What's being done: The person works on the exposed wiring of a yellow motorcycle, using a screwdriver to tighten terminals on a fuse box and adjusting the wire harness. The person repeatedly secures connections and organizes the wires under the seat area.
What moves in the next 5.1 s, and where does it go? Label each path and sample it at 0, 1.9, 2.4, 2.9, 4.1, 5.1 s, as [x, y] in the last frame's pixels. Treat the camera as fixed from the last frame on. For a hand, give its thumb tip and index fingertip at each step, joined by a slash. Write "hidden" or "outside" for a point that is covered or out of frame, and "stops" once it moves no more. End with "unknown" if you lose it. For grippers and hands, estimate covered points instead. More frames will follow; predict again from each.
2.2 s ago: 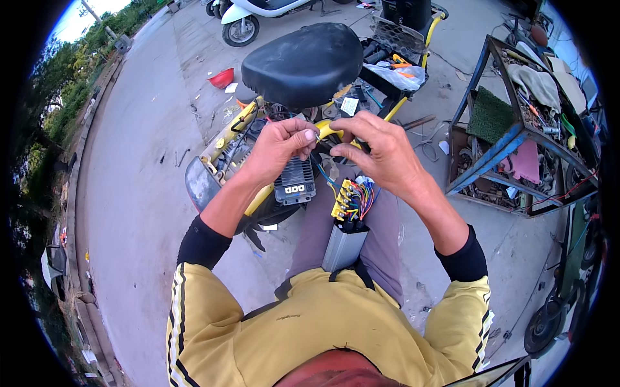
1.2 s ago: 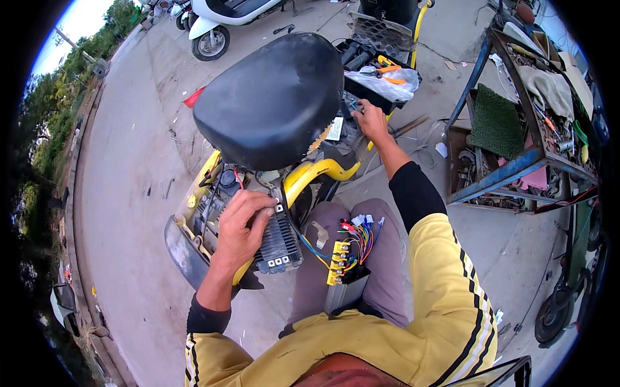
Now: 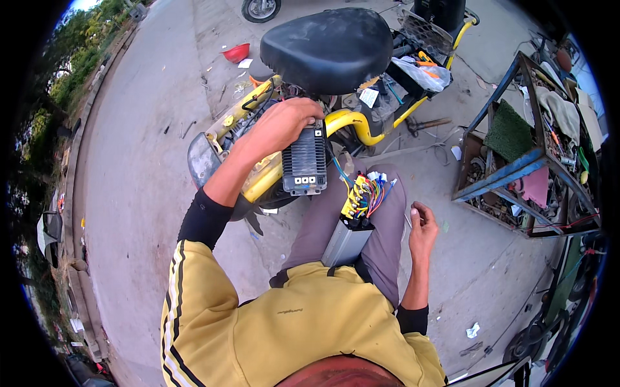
yellow terminal block: [355, 196] [356, 175] [340, 167] [344, 176] [355, 165] [313, 168]
silver controller box with colored wires: [347, 243] [350, 237] [348, 228] [349, 227] [348, 226] [336, 232]
left hand: [311, 120]/[318, 114] [315, 114]/[320, 107] [309, 106]/[316, 101] [322, 119]/[326, 112] [310, 103]/[317, 99] [315, 114]/[322, 110]
right hand: [414, 210]/[415, 203] [355, 183]/[366, 174] [340, 175]/[357, 162] [347, 185]/[359, 166] [353, 175]/[360, 167] [316, 178]/[335, 158]

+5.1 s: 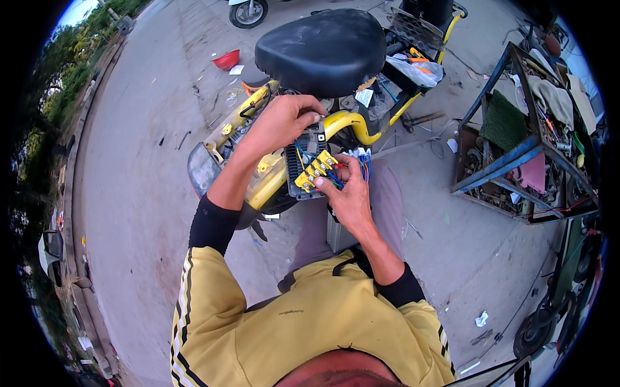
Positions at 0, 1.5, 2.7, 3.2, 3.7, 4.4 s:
yellow terminal block: [316, 170] [282, 167] [301, 160] [294, 170] [298, 166] [343, 157]
silver controller box with colored wires: [341, 232] [312, 228] [317, 225] [328, 224] [340, 220] [358, 214]
thin black wire: [323, 116] [305, 104] hidden hidden hidden hidden
left hand: [314, 116]/[320, 112] [296, 100]/[303, 96] [304, 115]/[312, 110] [312, 124]/[319, 119] [307, 126]/[314, 121] [329, 122]/[339, 118]
right hand: [319, 180]/[336, 159] [282, 179]/[299, 155] [299, 170]/[316, 162] [296, 182]/[306, 166] [302, 176]/[313, 153] [343, 163]/[350, 155]

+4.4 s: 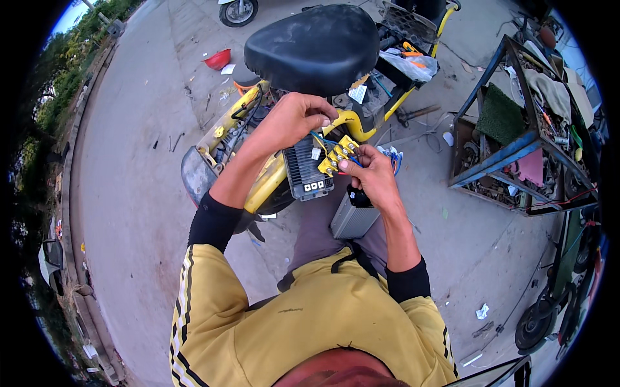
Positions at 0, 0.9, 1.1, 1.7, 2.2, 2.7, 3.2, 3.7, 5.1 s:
yellow terminal block: [338, 156] [292, 169] [293, 167] [290, 170] [291, 167] [293, 169] [293, 169] [292, 169] [301, 164]
silver controller box with colored wires: [355, 214] [349, 219] [346, 219] [337, 220] stops
left hand: [323, 121]/[333, 117] [280, 105]/[285, 100] [265, 119]/[272, 127] [268, 128]/[270, 138] [269, 123]/[275, 132] [270, 123]/[269, 115] [280, 117]/[287, 112] [287, 117]/[295, 111] [298, 127]/[307, 122]
right hand: [339, 162]/[345, 154] [295, 180]/[306, 170] [294, 178]/[307, 166] [300, 191]/[310, 148] [314, 189]/[320, 175] [313, 179]/[320, 159] [317, 173]/[322, 160] [315, 179]/[314, 163] [314, 154]/[319, 148]

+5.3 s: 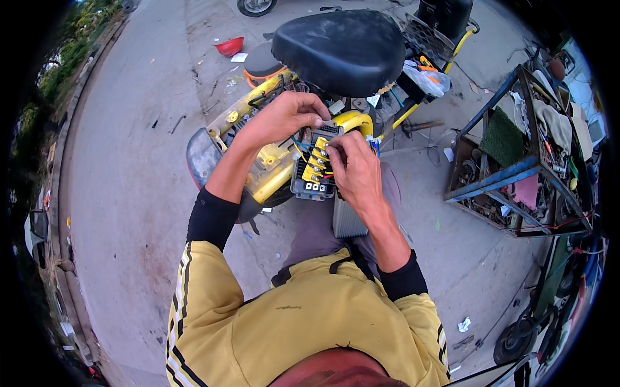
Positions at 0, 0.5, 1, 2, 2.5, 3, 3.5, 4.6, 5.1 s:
yellow terminal block: [316, 160] [317, 161] [316, 162] [316, 161] [316, 162] [315, 161] [316, 161] [317, 161] [334, 143]
thin black wire: hidden hidden hidden [300, 89] [305, 90] [307, 95] hidden [319, 115] [323, 106]
left hand: [317, 123]/[326, 118] [316, 124]/[325, 119] [314, 122]/[322, 117] [290, 89]/[296, 83] [294, 90]/[299, 86] [298, 94]/[303, 90] [313, 110]/[319, 104] [313, 113]/[321, 111] [316, 102]/[321, 104]
right hand: [329, 151]/[335, 145] [330, 151]/[336, 145] [329, 152]/[333, 147] [329, 151]/[333, 146] [330, 152]/[334, 146] [329, 153]/[331, 147] [334, 153]/[339, 146] [333, 152]/[336, 152] [349, 128]/[342, 134]

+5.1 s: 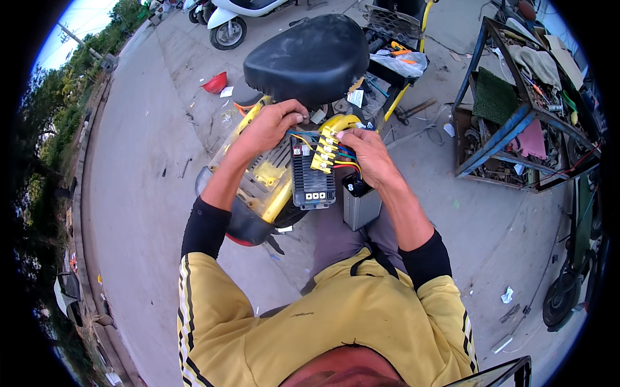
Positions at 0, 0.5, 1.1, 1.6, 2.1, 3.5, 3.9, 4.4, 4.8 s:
yellow terminal block: [325, 151] [312, 154] [310, 155] [312, 159] [318, 160] stops
thin black wire: [306, 119] [309, 130] [312, 134] [313, 136] [317, 138] hidden hidden hidden hidden
left hand: [299, 117]/[304, 118] [303, 129]/[307, 126] [300, 135]/[304, 129] [298, 144]/[305, 140] [300, 150]/[307, 145] unknown
right hand: [335, 133]/[331, 140] [320, 135]/[322, 142] [319, 135]/[318, 145] [320, 139]/[318, 147] [332, 146]/[327, 143] stops

